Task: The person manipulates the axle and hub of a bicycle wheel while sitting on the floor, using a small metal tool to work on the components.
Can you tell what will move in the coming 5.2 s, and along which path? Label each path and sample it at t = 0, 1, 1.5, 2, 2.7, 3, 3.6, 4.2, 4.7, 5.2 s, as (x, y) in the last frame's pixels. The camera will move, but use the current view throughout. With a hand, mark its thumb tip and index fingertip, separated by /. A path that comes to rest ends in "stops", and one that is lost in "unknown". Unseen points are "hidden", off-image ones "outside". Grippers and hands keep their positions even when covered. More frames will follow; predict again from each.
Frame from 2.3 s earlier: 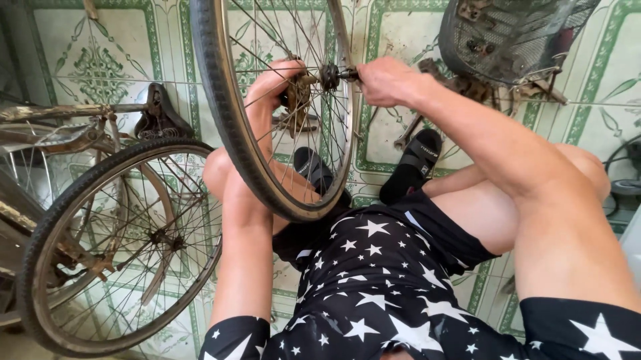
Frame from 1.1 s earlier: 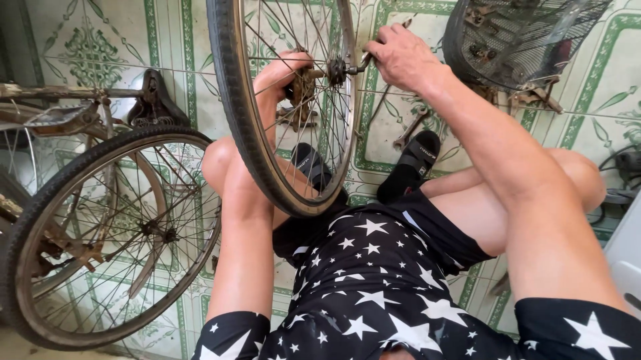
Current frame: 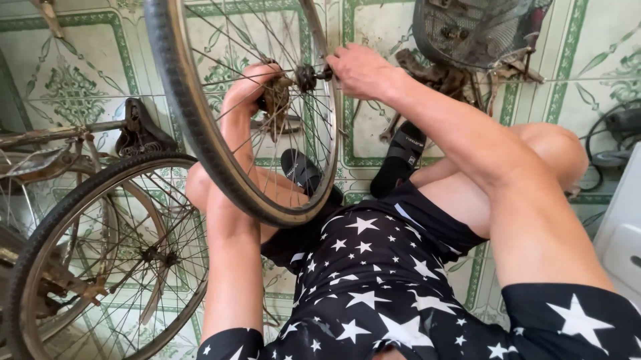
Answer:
detached bicycle wheel with grey tire: (275, 82) (275, 75) (263, 83) (279, 80) (262, 58) (258, 59) (261, 58) (279, 67) (294, 75) (248, 85)
metal open-ended wrench: (335, 68) (355, 69) (324, 46) (326, 51) (330, 74) (327, 90) (325, 87) (332, 103) (393, 102) (333, 120)
left hand: (277, 65)/(280, 72) (276, 62)/(279, 66) (248, 81)/(267, 67) (281, 59)/(282, 68) (276, 59)/(277, 64) (276, 61)/(277, 64) (276, 75)/(278, 77) (295, 67)/(298, 68) (298, 59)/(300, 64) (253, 63)/(257, 69)
right hand: (343, 76)/(342, 68) (352, 73)/(351, 67) (338, 44)/(320, 41) (335, 51)/(331, 47) (334, 91)/(333, 90) (322, 86)/(321, 95) (320, 64)/(321, 72) (330, 80)/(329, 88) (399, 94)/(392, 93) (331, 122)/(332, 113)

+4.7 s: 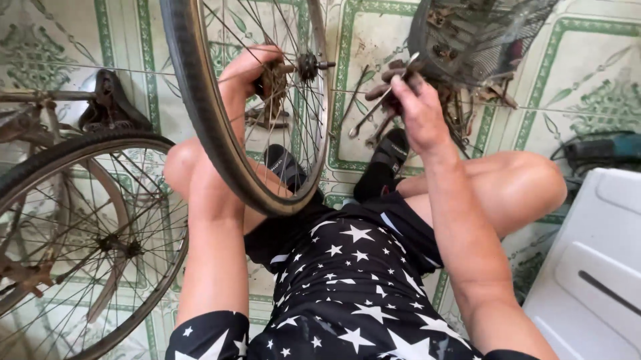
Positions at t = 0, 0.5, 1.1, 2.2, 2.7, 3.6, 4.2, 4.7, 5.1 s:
detached bicycle wheel with grey tire: (278, 69) (230, 80) (249, 66) (253, 57) (259, 57) (256, 68) (260, 71) (256, 67) (261, 69)
metal open-ended wrench: (385, 96) (321, 115) (333, 30) (316, 53) (315, 94) (339, 43) (310, 33) (313, 69) (337, 110)
left hand: (282, 52)/(284, 58) (234, 57)/(238, 63) (249, 47)/(250, 54) (251, 42)/(252, 49) (256, 40)/(254, 49) (252, 51)/(251, 61) (256, 52)/(255, 58) (251, 48)/(250, 57) (255, 50)/(257, 59)
right hand: (390, 88)/(383, 87) (320, 118)/(320, 108) (328, 41)/(314, 31) (330, 66)/(326, 62) (303, 79)/(306, 83) (342, 50)/(320, 36) (327, 37)/(299, 31) (312, 83)/(315, 85) (326, 107)/(323, 97)

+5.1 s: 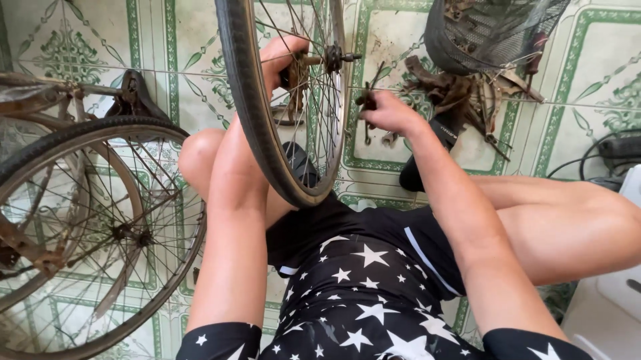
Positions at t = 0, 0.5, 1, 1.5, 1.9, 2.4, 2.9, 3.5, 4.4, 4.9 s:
detached bicycle wheel with grey tire: (306, 61) (295, 61) (278, 62) (293, 61) (300, 59) (301, 57) (303, 59) (302, 56) (308, 59) (308, 62)
metal open-ended wrench: (368, 112) (377, 41) (357, 24) (350, 25) (357, 52) (351, 74) (350, 99) (396, 49) (366, 29) (362, 73)
left hand: (303, 42)/(303, 51) (291, 39)/(297, 46) (279, 42)/(294, 43) (294, 39)/(301, 46) (299, 35)/(304, 44) (301, 35)/(304, 47) (303, 34)/(304, 46) (305, 35)/(303, 49) stops
right hand: (358, 107)/(357, 98) (380, 47)/(371, 36) (368, 39)/(359, 27) (359, 32)/(344, 27) (359, 63)/(352, 59) (351, 74)/(355, 81) (340, 77)/(337, 85) (387, 51)/(384, 41) (378, 37)/(371, 30) (363, 80)/(364, 82)

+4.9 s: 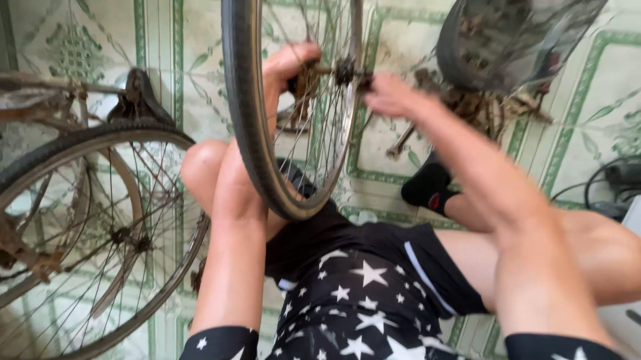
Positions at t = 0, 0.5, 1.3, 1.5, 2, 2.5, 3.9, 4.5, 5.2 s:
detached bicycle wheel with grey tire: (316, 71) (320, 72) (316, 65) (317, 66) (315, 68) (314, 67) (326, 92) (317, 86) (297, 71)
metal open-ended wrench: (368, 85) (357, 116) (370, 113) (400, 74) (395, 38) (371, 41) (380, 117) (373, 119) (380, 65)
left hand: (318, 47)/(315, 57) (319, 46)/(312, 55) (317, 49)/(314, 52) (316, 50)/(313, 51) (313, 48)/(313, 45) (315, 48)/(317, 40) (311, 48)/(321, 40) (279, 60)/(284, 60) (304, 56)/(306, 62)
right hand: (369, 92)/(369, 94) (359, 102)/(360, 107) (363, 111)/(361, 108) (388, 75)/(389, 67) (395, 50)/(375, 38) (381, 48)/(364, 43) (370, 100)/(371, 107) (358, 115)/(353, 111) (377, 68)/(374, 62)

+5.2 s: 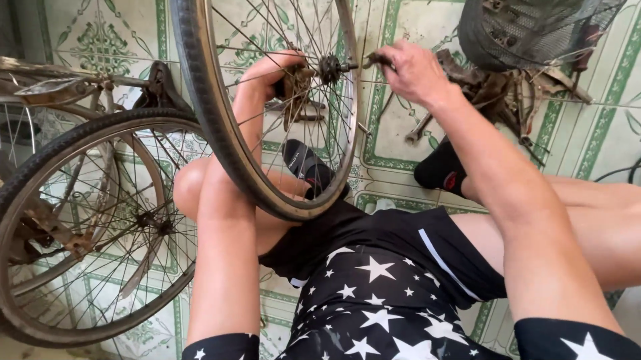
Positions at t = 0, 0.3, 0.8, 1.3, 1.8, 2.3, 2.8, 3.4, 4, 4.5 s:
detached bicycle wheel with grey tire: (297, 73) (300, 72) (308, 61) (318, 54) (321, 64) (312, 63) (310, 60) (315, 63) (310, 66) (314, 59)
metal open-ended wrench: (383, 60) (377, 35) (367, 52) (359, 102) (359, 105) (369, 96) (395, 39) (377, 30) (363, 58) (365, 78)
left hand: (304, 57)/(306, 63) (302, 57)/(306, 65) (299, 57)/(307, 61) (300, 51)/(316, 45) (318, 46)/(327, 50) (308, 39)/(313, 43) (308, 46)/(312, 50) (313, 45)/(313, 50) (313, 49)/(311, 55) (315, 44)/(312, 51)
right hand: (380, 64)/(376, 57) (376, 41)/(365, 34) (373, 58)/(369, 57) (352, 88)/(356, 98) (353, 84)/(354, 95) (369, 88)/(365, 87) (391, 46)/(391, 36) (380, 35)/(370, 29) (370, 61)/(370, 60) (362, 85)/(363, 88)

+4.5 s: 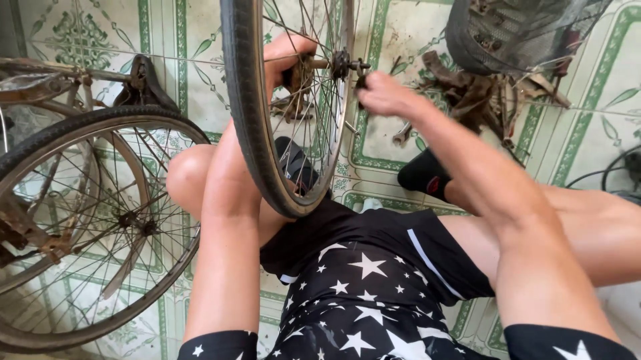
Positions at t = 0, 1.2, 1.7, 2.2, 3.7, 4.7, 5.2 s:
detached bicycle wheel with grey tire: (311, 64) (309, 65) (311, 68) (315, 66) (323, 57) (308, 54) (310, 50)
metal open-ended wrench: (362, 86) (396, 47) (385, 39) (374, 41) (358, 101) (371, 61) (377, 41)
left hand: (313, 49)/(309, 56) (313, 51)/(304, 58) (312, 48)/(312, 61) (320, 47)/(318, 62) (315, 50)/(331, 45) (320, 34)/(325, 43) (327, 31)/(329, 40)
right hand: (358, 92)/(359, 95) (393, 56)/(392, 51) (391, 39)/(384, 33) (386, 41)/(384, 39) (353, 84)/(353, 92) unknown

